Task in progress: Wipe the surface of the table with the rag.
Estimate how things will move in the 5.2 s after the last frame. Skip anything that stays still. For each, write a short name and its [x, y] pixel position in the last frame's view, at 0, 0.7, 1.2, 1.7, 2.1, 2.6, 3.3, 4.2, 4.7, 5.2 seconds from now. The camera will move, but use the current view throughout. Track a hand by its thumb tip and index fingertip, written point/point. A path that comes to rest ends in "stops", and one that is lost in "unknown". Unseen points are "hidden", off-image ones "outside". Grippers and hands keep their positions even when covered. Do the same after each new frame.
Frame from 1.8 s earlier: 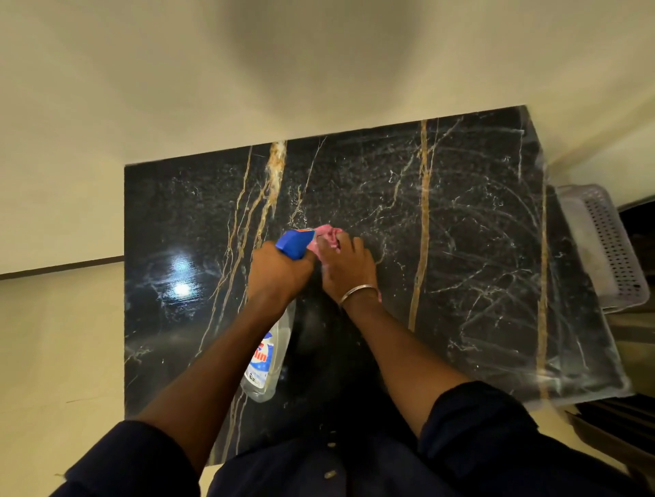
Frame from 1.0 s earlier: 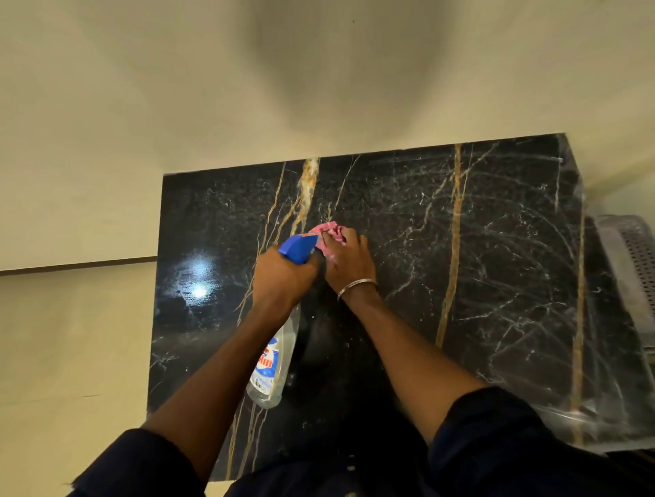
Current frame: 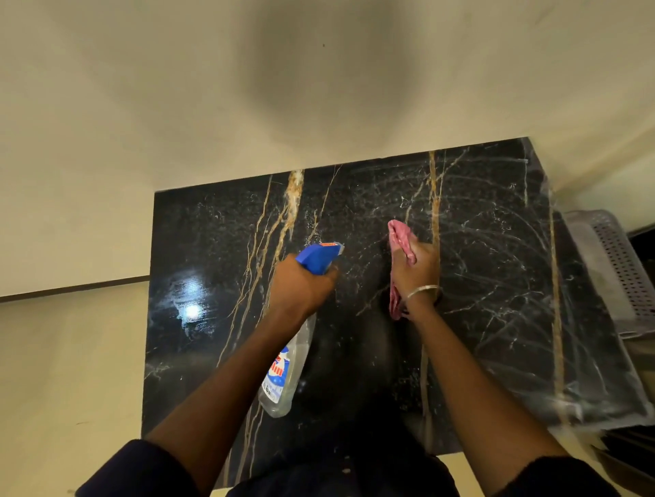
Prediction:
clear spray bottle with blue nozzle: [300, 330] [301, 290] [306, 266] [323, 268] [332, 265] [353, 276] [368, 301] [385, 344] [379, 363] [374, 395]
pink checked rag: [400, 258] [413, 203] [337, 192] [418, 166] [374, 175] [421, 182] [459, 211] [425, 258] [474, 275] [411, 307]
left hand: [332, 268]/[321, 263] [325, 236]/[315, 232] [332, 212]/[322, 205] [347, 212]/[337, 207] [355, 209]/[343, 205] [373, 219]/[364, 218] [396, 237]/[381, 237] [413, 279]/[400, 281] [410, 299]/[397, 299] [408, 327]/[394, 328]
right hand: [399, 248]/[403, 239] [407, 219]/[414, 201] [343, 209]/[347, 190] [410, 182]/[420, 163] [378, 195]/[377, 172] [416, 200]/[423, 181] [454, 231]/[461, 211] [424, 283]/[424, 257] [474, 300]/[477, 273] [411, 339]/[404, 308]

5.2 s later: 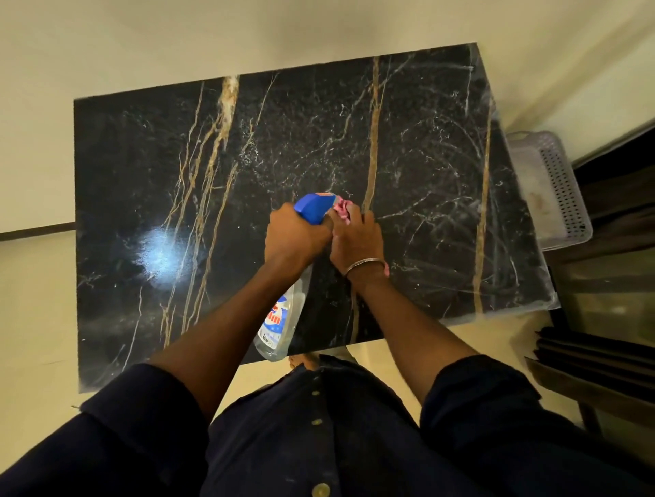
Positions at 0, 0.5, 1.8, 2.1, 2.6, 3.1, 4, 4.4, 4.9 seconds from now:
clear spray bottle with blue nozzle: [294, 281] [296, 298] [328, 342] [359, 336] [387, 330] [397, 317] [382, 275] [373, 266] [348, 250]
pink checked rag: [343, 211] [396, 218] [409, 277] [450, 272] [414, 274] [436, 256] [415, 269] [475, 196] [377, 197]
left hand: [326, 216]/[315, 219] [329, 236]/[317, 234] [359, 278]/[349, 275] [389, 272]/[379, 269] [410, 263]/[399, 262] [417, 251]/[405, 249] [409, 211]/[395, 214] [401, 203]/[386, 205] [378, 186]/[365, 195]
right hand: [343, 242]/[337, 213] [390, 241]/[399, 214] [412, 303]/[411, 273] [442, 298]/[449, 271] [413, 301]/[412, 273] [432, 284]/[439, 251] [384, 261]/[384, 242] [469, 224]/[476, 198] [375, 225]/[373, 202]

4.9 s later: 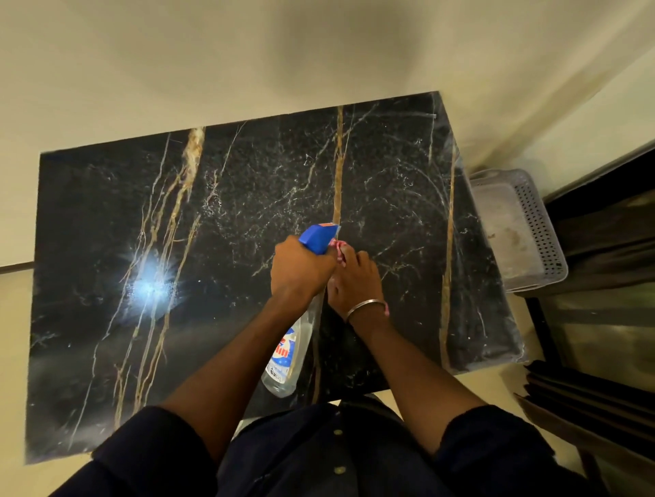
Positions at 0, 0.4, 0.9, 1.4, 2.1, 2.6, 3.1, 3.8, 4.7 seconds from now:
clear spray bottle with blue nozzle: [301, 314] [300, 288] [312, 262] [316, 247] [308, 220] [304, 204] [317, 203] [339, 245] [353, 216]
pink checked rag: [339, 249] [435, 212] [358, 196] [354, 172] [406, 134] [343, 116] [411, 107] [420, 190] [428, 148]
left hand: [332, 246]/[319, 255] [328, 226]/[319, 228] [335, 200]/[325, 202] [337, 187]/[327, 189] [323, 163]/[313, 159] [320, 150]/[313, 147] [335, 144]/[329, 142] [365, 176]/[354, 179] [382, 153]/[370, 161]
right hand: [337, 279]/[336, 254] [422, 235]/[436, 214] [360, 223]/[358, 194] [349, 193]/[356, 172] [395, 154]/[407, 134] [346, 138]/[345, 113] [406, 127]/[414, 106] [429, 167]/[410, 162] [428, 166]/[430, 143]

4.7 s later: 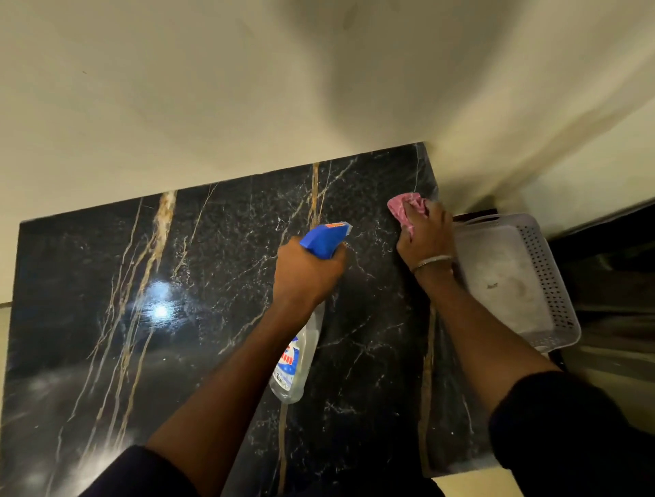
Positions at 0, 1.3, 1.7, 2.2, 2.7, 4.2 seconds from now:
clear spray bottle with blue nozzle: [308, 316] [325, 313] [320, 350] [332, 392] [318, 417] outside
pink checked rag: [408, 210] [459, 213] [376, 302] [460, 274] [421, 306] [397, 410]
left hand: [340, 243]/[329, 249] [357, 241]/[342, 242] [356, 271]/[341, 280] [367, 312]/[351, 321] [359, 340]/[343, 348] [377, 435]/[365, 441]
right hand: [408, 231]/[411, 204] [453, 232]/[461, 212] [339, 293]/[339, 270] [448, 298]/[454, 273] [424, 338]/[425, 304] [396, 440]/[393, 404]

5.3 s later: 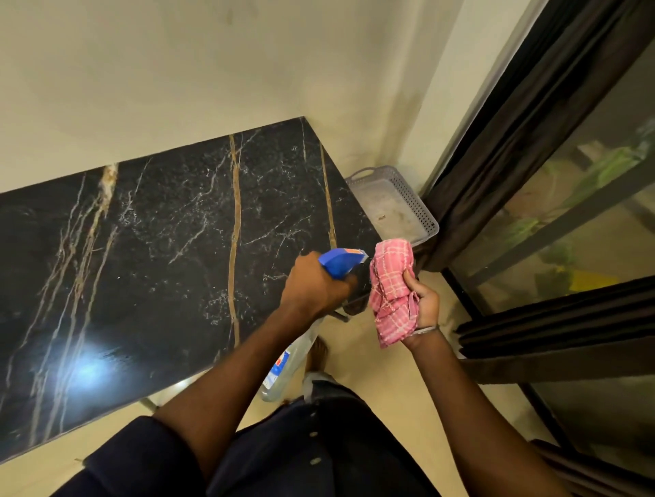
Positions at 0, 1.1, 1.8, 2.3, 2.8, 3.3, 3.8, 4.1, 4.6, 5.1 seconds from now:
clear spray bottle with blue nozzle: [306, 328] [298, 270] [306, 249] [310, 269] [290, 206] [262, 167] [215, 174] [164, 184] [173, 178] [165, 180]
pink checked rag: [394, 291] [370, 248] [359, 234] [372, 260] [316, 165] [293, 120] [263, 127] [186, 142] [275, 123] [269, 125]
left hand: [349, 277]/[341, 269] [325, 221]/[318, 221] [330, 201]/[321, 201] [329, 217]/[322, 220] [300, 162]/[293, 168] [269, 129]/[263, 128] [224, 131]/[215, 129] [176, 133]/[168, 135] [183, 132]/[176, 132] [177, 135]/[170, 133]
right hand: [402, 273]/[384, 265] [383, 267]/[367, 243] [375, 250]/[355, 235] [389, 276]/[367, 258] [329, 177]/[315, 168] [305, 134]/[292, 120] [261, 138]/[265, 128] [192, 153]/[195, 137] [276, 133]/[280, 120] [266, 137]/[274, 125]

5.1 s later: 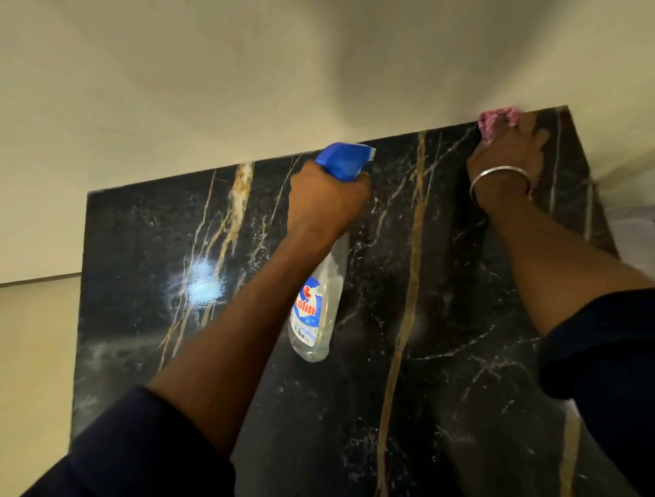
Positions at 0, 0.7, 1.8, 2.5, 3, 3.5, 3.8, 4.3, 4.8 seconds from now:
clear spray bottle with blue nozzle: [326, 256] [144, 271] [57, 288] outside outside outside outside outside outside
pink checked rag: [498, 124] [228, 172] [258, 169] [78, 237] [84, 329] [80, 228] [77, 218] [75, 378] outside
left hand: [360, 173]/[347, 168] [161, 195]/[156, 186] [67, 205]/[54, 202] outside outside [7, 292]/outside outside outside outside
right hand: [486, 148]/[507, 124] [221, 195]/[226, 177] [247, 186]/[266, 164] [84, 253]/[71, 232] [88, 349]/[79, 329] [93, 245]/[86, 226] [91, 235]/[82, 215] [77, 400]/[66, 382] outside

